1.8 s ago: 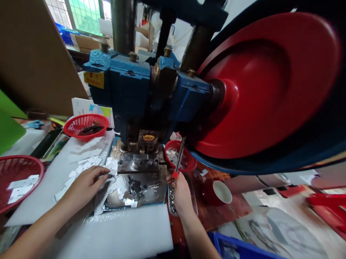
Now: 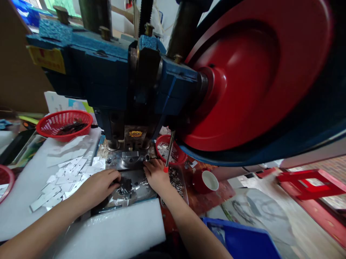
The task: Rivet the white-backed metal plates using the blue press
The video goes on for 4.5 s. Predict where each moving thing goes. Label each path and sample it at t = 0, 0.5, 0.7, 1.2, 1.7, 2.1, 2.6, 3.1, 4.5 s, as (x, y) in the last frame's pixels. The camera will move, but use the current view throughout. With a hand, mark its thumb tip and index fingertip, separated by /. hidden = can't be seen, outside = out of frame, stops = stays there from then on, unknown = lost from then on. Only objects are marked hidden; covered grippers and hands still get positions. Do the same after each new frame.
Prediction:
small black metal clip: hidden hidden (117, 172) (118, 173) (120, 172) (121, 158) (123, 153) (122, 153) hidden
left hand: (117, 182)/(120, 182) (116, 175)/(121, 171) (116, 175)/(119, 172) (116, 177)/(119, 170) (116, 174)/(117, 169) (119, 160)/(118, 156) (120, 151)/(121, 150) (121, 152)/(121, 151) (121, 150)/(122, 146)
right hand: (146, 166)/(143, 163) (149, 167)/(145, 162) (149, 167)/(145, 161) (150, 167)/(148, 162) (149, 163)/(147, 163) (132, 153)/(130, 152) (129, 160)/(128, 156) (126, 159)/(128, 157) (146, 155)/(141, 154)

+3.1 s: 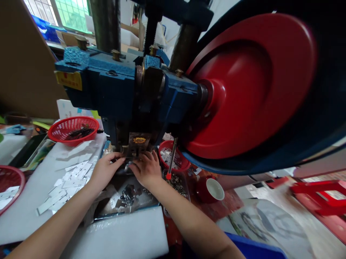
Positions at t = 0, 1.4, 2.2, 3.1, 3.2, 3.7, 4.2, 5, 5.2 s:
white-backed metal plate: hidden hidden (136, 159) (138, 156) (148, 155) hidden hidden hidden hidden
white-backed metal plate: hidden hidden hidden hidden hidden hidden (106, 183) (133, 159) (134, 157)
left hand: (125, 157)/(125, 156) (125, 156)/(126, 152) (98, 183)/(100, 181) (98, 191)/(99, 185) (100, 191)/(100, 184) (102, 194)/(101, 188) (101, 188)/(100, 188) (130, 159)/(131, 158) (131, 158)/(133, 154)
right hand: (130, 165)/(131, 162) (149, 161)/(144, 160) (174, 172)/(163, 169) (143, 157)/(143, 157) (151, 157)/(150, 157) (146, 189)/(143, 190) (144, 186)/(143, 187) (138, 159)/(136, 158) (140, 158)/(138, 153)

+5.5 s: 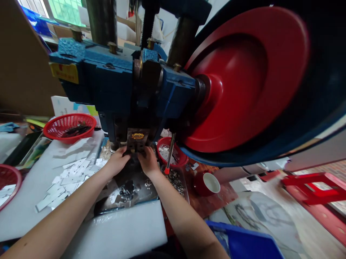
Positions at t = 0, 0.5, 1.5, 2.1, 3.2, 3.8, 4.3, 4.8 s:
white-backed metal plate: (134, 154) (132, 156) (132, 156) (132, 156) (132, 156) (132, 156) (137, 155) (142, 153)
small black metal clip: hidden hidden (123, 164) (124, 155) (130, 154) hidden hidden hidden
left hand: (129, 153)/(132, 149) (137, 189)/(138, 185) (120, 164)/(121, 162) (122, 154)/(122, 153) (128, 154)/(129, 153) (116, 153)/(117, 150) (88, 179)/(89, 177) (100, 197)/(101, 192)
right hand: (140, 154)/(137, 149) (153, 166)/(149, 165) (134, 156)/(132, 155) (133, 160)/(131, 158) (134, 162)/(132, 158) (157, 160)/(151, 158) (171, 166)/(160, 159) (144, 152)/(145, 155)

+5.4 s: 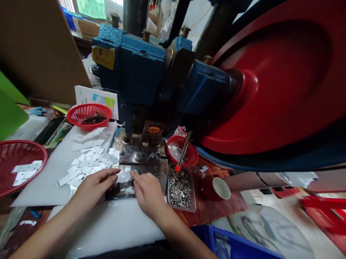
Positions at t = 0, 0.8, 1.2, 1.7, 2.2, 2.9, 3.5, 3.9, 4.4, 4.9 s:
white-backed metal plate: hidden hidden hidden (120, 179) (119, 175) (128, 172) (134, 173) (139, 166) (133, 169) hidden
right hand: (136, 183)/(131, 174) (127, 194)/(120, 192) (132, 193)/(125, 192) (138, 200)/(132, 197) (156, 175)/(154, 176) (146, 148)/(144, 146) (138, 171)/(135, 164) (148, 165)/(142, 158) (147, 166)/(142, 160) (150, 170)/(147, 166)

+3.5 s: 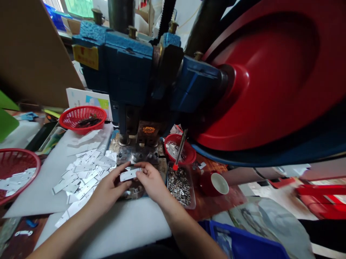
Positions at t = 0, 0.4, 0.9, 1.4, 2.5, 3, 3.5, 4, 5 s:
white-backed metal plate: (130, 175) (135, 167) (130, 171) hidden hidden hidden hidden hidden hidden
white-backed metal plate: hidden hidden hidden hidden (115, 184) (123, 179) (121, 179) (101, 190) hidden
left hand: (130, 179)/(131, 163) (134, 167)/(134, 159) (124, 168)/(125, 161) (82, 178)/(82, 174) (98, 202)/(100, 179) (95, 195)/(99, 187) (60, 175)/(61, 168) (95, 195)/(99, 185) (86, 198)/(88, 189)
right hand: (135, 173)/(132, 165) (144, 165)/(138, 159) (144, 166)/(139, 161) (148, 171)/(144, 166) (117, 188)/(120, 183) (124, 177)/(120, 180) (122, 181)/(116, 178) (97, 191)/(97, 186) (97, 194)/(98, 188)

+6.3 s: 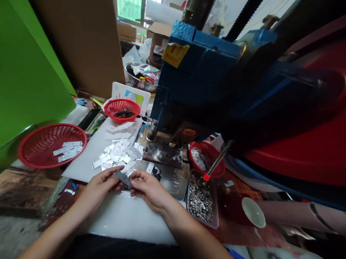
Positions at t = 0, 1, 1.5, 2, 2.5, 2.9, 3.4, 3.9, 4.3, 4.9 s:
white-backed metal plate: (123, 179) (167, 159) (169, 146) (167, 149) (167, 149) (167, 149) (167, 149) (167, 149) (167, 149) hidden
small black metal clip: hidden hidden hidden hidden hidden hidden hidden (148, 170) (152, 160) (164, 143)
left hand: (122, 175)/(123, 167) (164, 159)/(165, 158) (166, 146)/(170, 142) (157, 172)/(158, 166) (153, 174)/(153, 166) (146, 171)/(147, 163) (140, 169)/(139, 163) (147, 170)/(146, 168) (151, 159)/(151, 159) (163, 143)/(163, 143)
right hand: (131, 180)/(131, 177) (170, 160)/(166, 159) (170, 148)/(170, 143) (188, 168)/(184, 166) (178, 168)/(176, 164) (177, 167)/(176, 167) (178, 166)/(176, 166) (181, 157)/(177, 157) (169, 151)/(166, 149) (166, 154)/(165, 152)

